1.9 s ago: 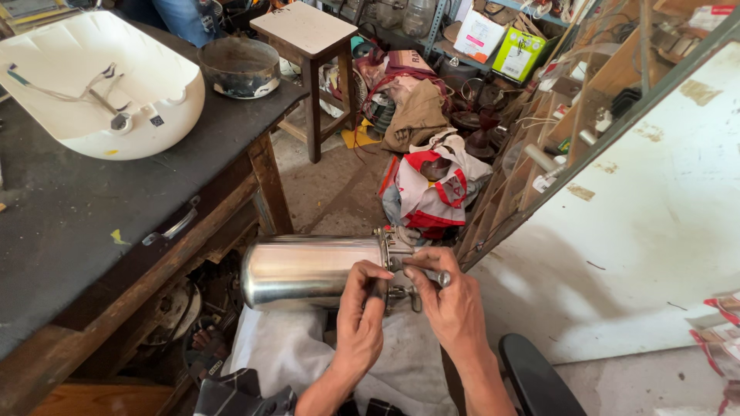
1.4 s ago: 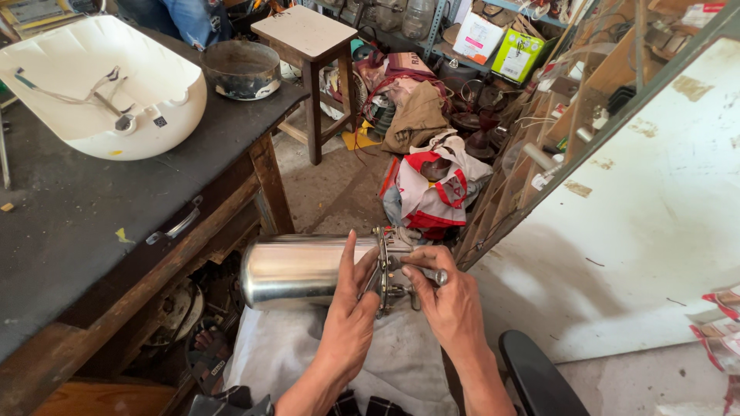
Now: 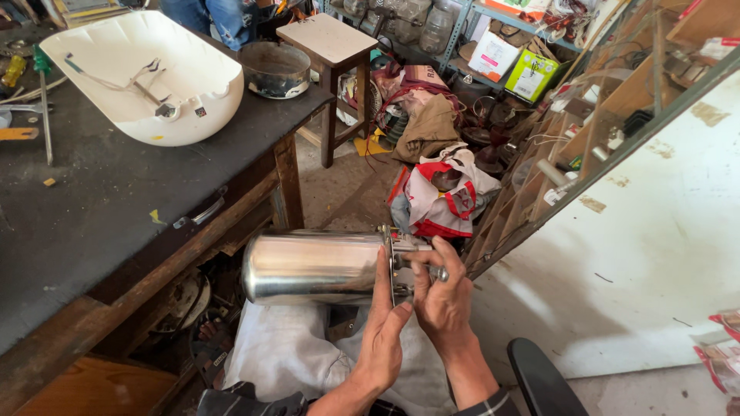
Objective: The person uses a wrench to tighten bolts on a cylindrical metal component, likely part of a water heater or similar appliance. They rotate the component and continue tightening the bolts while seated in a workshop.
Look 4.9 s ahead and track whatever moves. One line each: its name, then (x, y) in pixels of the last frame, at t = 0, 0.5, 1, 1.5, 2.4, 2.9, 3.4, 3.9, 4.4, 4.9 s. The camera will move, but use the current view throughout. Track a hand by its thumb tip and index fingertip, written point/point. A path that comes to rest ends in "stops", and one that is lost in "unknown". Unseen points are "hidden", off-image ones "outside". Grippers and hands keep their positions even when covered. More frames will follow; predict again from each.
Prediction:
steel combination wrench: (423, 267) (409, 249) (413, 252) (447, 293) (413, 299) (415, 300) (429, 284) (428, 289) (402, 299) (403, 294)
left hand: (403, 308)/(381, 253) (400, 302)/(383, 256) (402, 304)/(382, 255) (390, 289)/(374, 243) (395, 292)/(376, 243) (394, 294)/(377, 249) (365, 293)/(362, 244) (366, 306)/(356, 254) (388, 318)/(352, 252) (404, 331)/(354, 260)
right hand: (414, 260)/(439, 242) (403, 250)/(418, 241) (406, 244)/(419, 234) (446, 283)/(462, 282) (407, 302)/(411, 295) (409, 300)/(408, 287) (426, 288)/(417, 281) (420, 294)/(417, 287) (386, 316)/(393, 303) (392, 320)/(390, 308)

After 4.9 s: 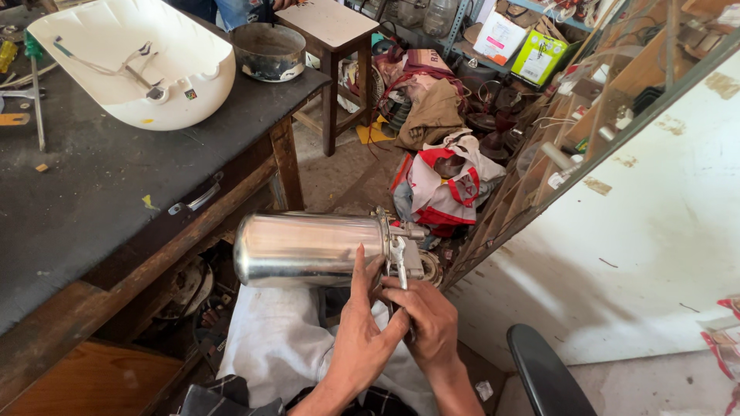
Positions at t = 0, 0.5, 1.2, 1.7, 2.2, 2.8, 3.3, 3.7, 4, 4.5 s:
cylindrical stainless steel tank with bolted flange: (313, 248) (315, 250) (316, 250) (317, 249) (316, 249) (317, 251) (312, 258) (309, 263) (310, 264) (310, 269)
steel combination wrench: (402, 277) (407, 279) (417, 302) (401, 304) (402, 300) (382, 329) (382, 343) (380, 350) (383, 344) (385, 311)
left hand: (404, 315)/(353, 244) (419, 310)/(358, 244) (420, 313)/(370, 250) (417, 311)/(372, 250) (413, 308)/(367, 250) (388, 265)/(379, 285) (368, 266)/(384, 275) (379, 260)/(396, 265) (374, 267)/(405, 274) (367, 256)/(392, 231)
right hand: (392, 304)/(389, 291) (401, 296)/(396, 282) (409, 312)/(414, 305) (394, 325)/(398, 312) (399, 316)/(397, 307) (372, 333)/(377, 325) (362, 334)/(379, 326) (374, 331)/(379, 324) (381, 326)/(385, 315) (377, 321)/(382, 335)

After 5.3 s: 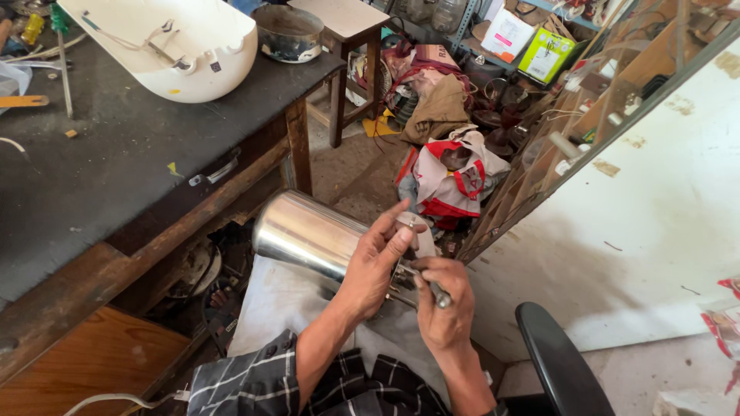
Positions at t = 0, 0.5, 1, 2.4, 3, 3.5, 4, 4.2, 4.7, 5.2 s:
steel combination wrench: (430, 287) (435, 286) (432, 284) (457, 276) (463, 265) (482, 251) (445, 302) (428, 301) (434, 273) (416, 269)
small steel wrench: hidden (369, 239) (368, 287) (393, 276) hidden hidden hidden hidden hidden hidden
left hand: (412, 231)/(412, 200) (392, 236)/(394, 229) (386, 268)/(385, 243) (408, 266)/(401, 242) (388, 258)/(397, 240) (389, 257)/(398, 240) (387, 252)/(401, 237) (389, 254)/(400, 236) (403, 256)/(412, 252) (396, 259)/(416, 246)
right hand: (415, 271)/(429, 269) (419, 271)/(430, 266) (415, 268)/(425, 264) (454, 262)/(446, 259) (458, 252)/(441, 255) (478, 237)/(461, 246) (429, 290)/(427, 289) (416, 283)/(424, 286) (418, 268)/(420, 254) (418, 265)/(429, 262)

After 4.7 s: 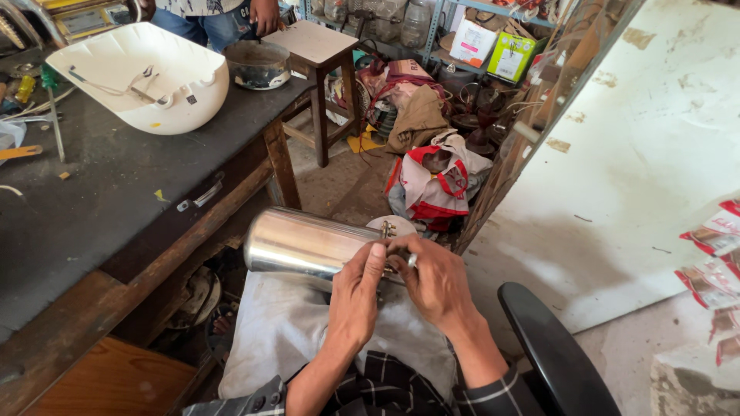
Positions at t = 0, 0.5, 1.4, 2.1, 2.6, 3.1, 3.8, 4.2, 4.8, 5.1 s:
steel combination wrench: (409, 261) (389, 257) (426, 253) (419, 241) (411, 236) (406, 238) (408, 233) (410, 224) (400, 185) (394, 180)
small steel wrench: hidden hidden (368, 243) (343, 272) (356, 242) (352, 247) (371, 226) (372, 209) (363, 196) (368, 196)
left hand: (376, 247)/(389, 246) (370, 251)/(391, 239) (382, 239)/(386, 230) (361, 259)/(369, 248) (368, 242)/(372, 237) (367, 238)/(385, 242) (384, 228)/(371, 236) (386, 209)/(369, 222) (373, 208)/(372, 200) (378, 210)/(378, 199)
right hand: (394, 259)/(395, 245) (393, 255)/(398, 249) (416, 249)/(433, 240) (408, 234)/(423, 221) (400, 233)/(415, 216) (395, 233)/(409, 217) (399, 231)/(410, 214) (402, 225)/(412, 202) (391, 186)/(399, 156) (384, 184)/(389, 153)

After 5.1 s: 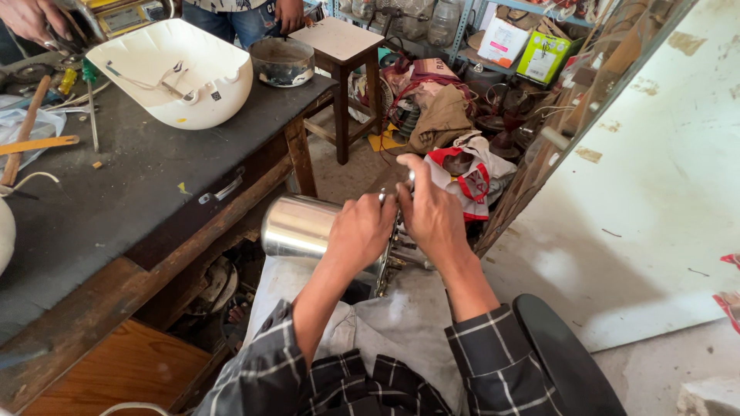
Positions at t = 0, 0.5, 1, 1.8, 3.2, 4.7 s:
cylindrical stainless steel tank with bolted flange: (328, 235) (328, 232) (325, 232) (328, 235) (324, 250) (320, 245)
steel combination wrench: (409, 183) (466, 218) (422, 287) (404, 288) (408, 298) (413, 257)
small steel wrench: (383, 198) (389, 200) (390, 200) (393, 197) (385, 189) (365, 227)
left hand: (392, 212)/(392, 201) (400, 212)/(393, 207) (403, 205)/(390, 211) (402, 203)/(387, 208) (393, 199)/(379, 201) (382, 223)/(383, 225)
right hand: (399, 186)/(406, 156) (450, 213)/(476, 189) (406, 275)/(424, 285) (399, 282)/(400, 273) (397, 299)/(405, 291) (400, 256)/(406, 247)

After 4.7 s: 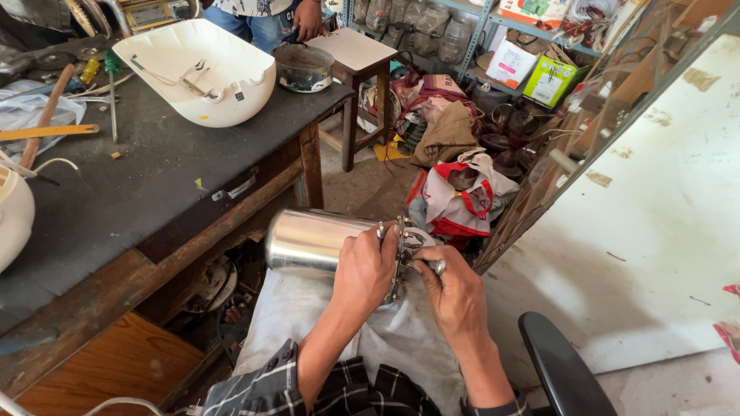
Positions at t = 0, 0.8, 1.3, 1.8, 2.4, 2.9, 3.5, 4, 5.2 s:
cylindrical stainless steel tank with bolted flange: (335, 247) (338, 252) (328, 241) (329, 242) (330, 243) (312, 234) (332, 263) stops
steel combination wrench: (428, 265) (427, 271) (421, 258) hidden hidden (426, 198) (431, 311) (414, 308) (469, 238)
small steel wrench: (380, 232) (384, 264) hidden hidden hidden hidden hidden hidden hidden
left hand: (397, 229)/(397, 231) (392, 258)/(395, 239) (403, 247)/(409, 244) unknown
right hand: (415, 262)/(421, 254) (412, 268)/(419, 260) (415, 255)/(417, 240) (402, 244)/(407, 239) (398, 235)/(408, 237) (414, 204)/(425, 213) (422, 313)/(430, 304) (410, 325)/(414, 312) (467, 237)/(455, 250)

